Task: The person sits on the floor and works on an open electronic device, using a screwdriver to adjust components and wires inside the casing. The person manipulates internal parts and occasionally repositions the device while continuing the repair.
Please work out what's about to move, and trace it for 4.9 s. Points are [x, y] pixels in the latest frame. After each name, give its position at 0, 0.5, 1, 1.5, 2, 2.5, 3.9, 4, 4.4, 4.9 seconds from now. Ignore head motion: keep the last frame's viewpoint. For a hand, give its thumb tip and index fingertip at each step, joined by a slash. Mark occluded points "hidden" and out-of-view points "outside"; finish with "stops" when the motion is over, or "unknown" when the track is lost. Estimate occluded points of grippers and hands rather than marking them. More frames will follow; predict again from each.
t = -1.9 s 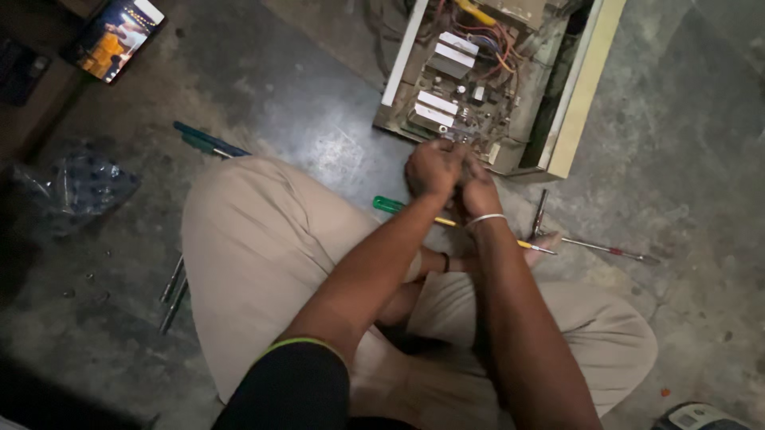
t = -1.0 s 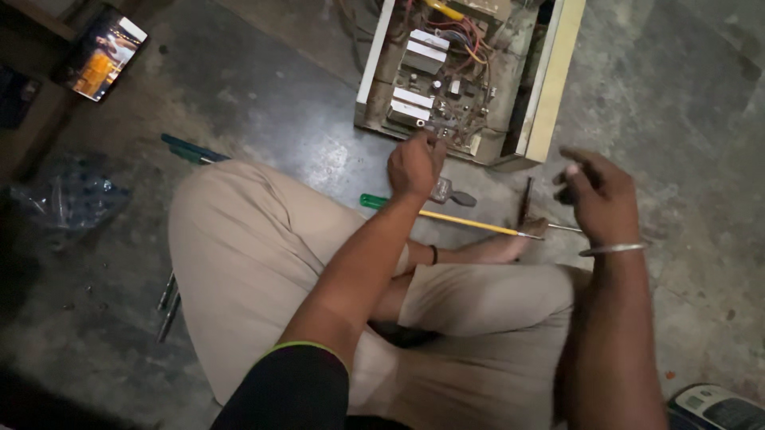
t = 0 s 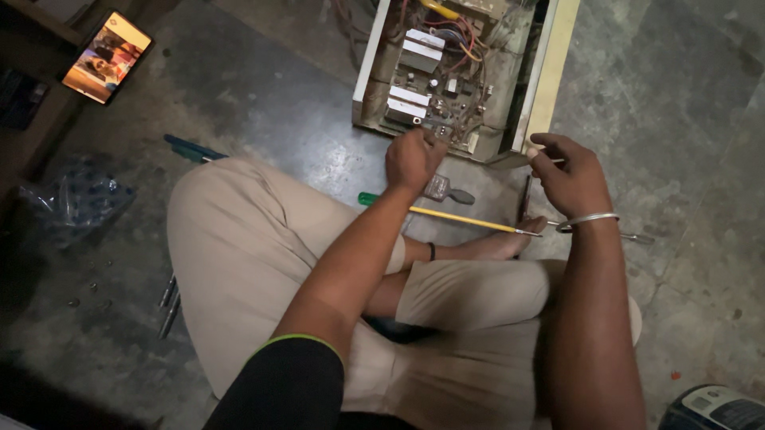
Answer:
left hand: [443, 142]/[433, 140] [430, 158]/[422, 156] [432, 142]/[430, 128] [445, 147]/[442, 140] [443, 136]/[443, 130] [450, 146]/[452, 136] [451, 130]/[446, 135] [449, 128]/[444, 133] [444, 152]/[438, 143] [456, 151]/[453, 143]
right hand: [530, 152]/[534, 139] [526, 153]/[534, 139] [519, 155]/[528, 138] [521, 154]/[527, 138] [462, 164]/[465, 143] [461, 146]/[458, 128] [457, 145]/[467, 148] [460, 148]/[470, 151] [467, 147]/[482, 150] [465, 152]/[476, 155]

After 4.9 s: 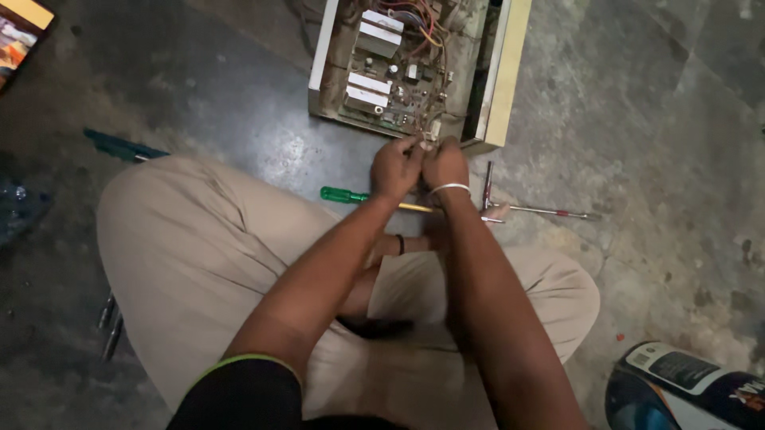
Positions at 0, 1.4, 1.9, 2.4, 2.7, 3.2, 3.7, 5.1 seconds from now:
small thin piece of wire: hidden hidden [461, 126] [538, 106] [582, 95] [497, 96] hidden hidden
left hand: [422, 146]/[419, 137] [346, 138]/[348, 131] [245, 24]/[250, 27] [474, 157]/[478, 104] [319, 29]/[294, 18] [287, 16]/[282, 25] [277, 20]/[279, 23] [280, 19]/[284, 22]
right hand: [430, 146]/[440, 149] [429, 154]/[429, 151] [469, 136]/[466, 122] [496, 96]/[482, 116] [577, 94]/[587, 88] [503, 103]/[496, 96] [466, 127]/[466, 132] [468, 157]/[459, 138]

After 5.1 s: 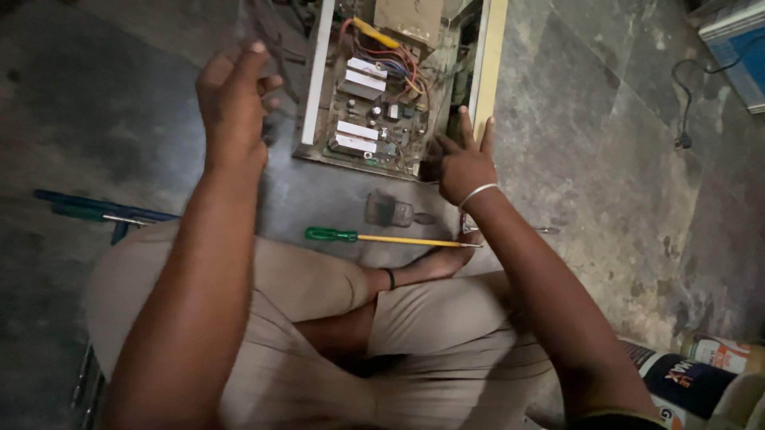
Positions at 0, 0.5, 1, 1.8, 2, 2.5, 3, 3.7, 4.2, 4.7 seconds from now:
left hand: [257, 49]/[258, 47] [259, 49]/[262, 48] [260, 49]/[261, 47] [267, 40]/[273, 40] [268, 42]/[274, 41] [269, 39]/[276, 40] [292, 50]/[297, 49] [321, 72]/[307, 62] [323, 71]/[312, 63] [323, 80]/[323, 81]
right hand: [446, 175]/[435, 153] [419, 146]/[433, 141] [426, 147]/[423, 145] [425, 140]/[436, 139] [428, 140]/[430, 119] [429, 134]/[439, 133] [431, 140]/[441, 135] [434, 139]/[436, 139] [433, 133]/[440, 131] [431, 147]/[439, 142]

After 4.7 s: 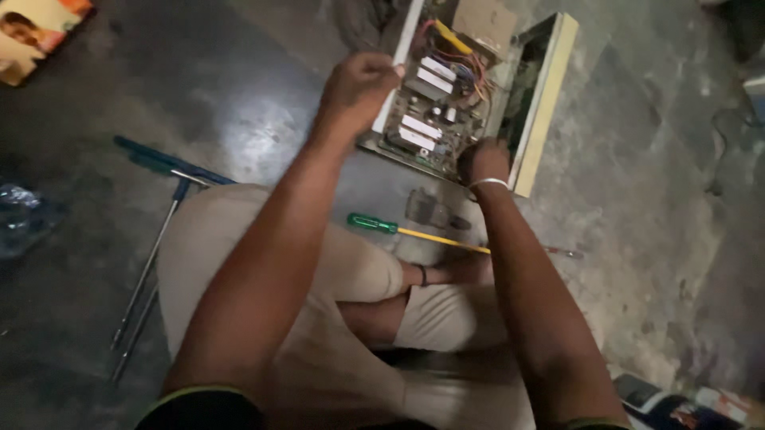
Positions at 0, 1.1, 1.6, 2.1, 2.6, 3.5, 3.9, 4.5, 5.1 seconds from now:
small thin piece of wire: hidden [569, 180] [554, 166] hidden hidden hidden hidden hidden hidden
left hand: [400, 74]/[395, 75] [400, 74]/[392, 69] [410, 78]/[399, 68] [409, 76]/[400, 66] [403, 71]/[392, 64] [408, 66]/[395, 57] [409, 63]/[399, 57] [408, 63]/[399, 57] [416, 65]/[403, 58]
right hand: [468, 156]/[476, 154] [570, 178]/[564, 175] [555, 167]/[557, 160] [491, 151]/[490, 142] [469, 160]/[473, 156] [473, 159]/[476, 155] [471, 154]/[473, 151] stops

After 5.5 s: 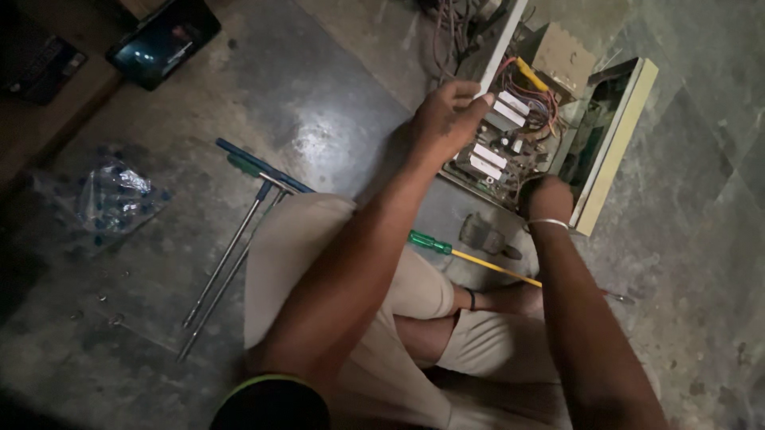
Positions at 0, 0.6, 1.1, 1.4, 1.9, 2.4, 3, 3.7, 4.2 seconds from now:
left hand: [486, 99]/[475, 89] [488, 100]/[474, 89] [487, 103]/[474, 94] [488, 105]/[476, 95] [489, 107]/[477, 98] [483, 100]/[473, 91] [483, 98]/[471, 89] [486, 98]/[477, 89] [530, 159]/[523, 148]
right hand: [528, 176]/[530, 183] [527, 188]/[535, 184] [529, 189]/[532, 184] [531, 189]/[535, 185] [531, 184]/[538, 183] [526, 187]/[529, 183] [528, 180]/[530, 184] [577, 193]/[579, 196] [601, 231]/[595, 233]

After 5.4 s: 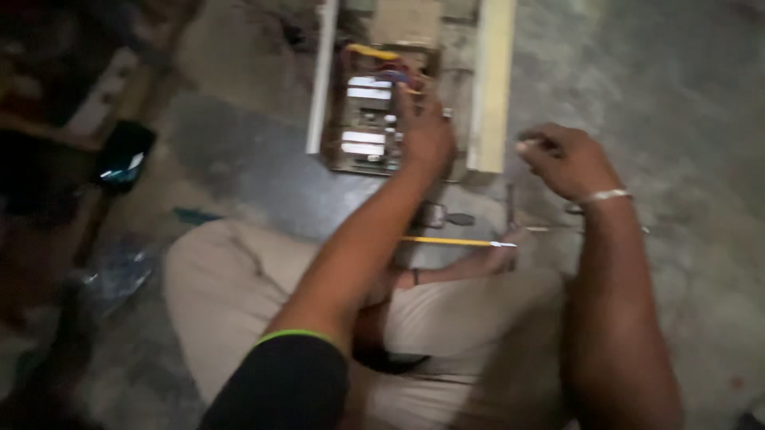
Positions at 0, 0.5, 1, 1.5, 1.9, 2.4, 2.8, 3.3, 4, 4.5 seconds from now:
left hand: [447, 127]/[438, 119] [445, 135]/[439, 125] [445, 133]/[438, 129] [445, 135]/[437, 126] [445, 133]/[436, 124] [440, 130]/[436, 123] [439, 135]/[435, 129] [438, 138]/[433, 116] [429, 208]/[420, 204] [425, 211]/[415, 199]

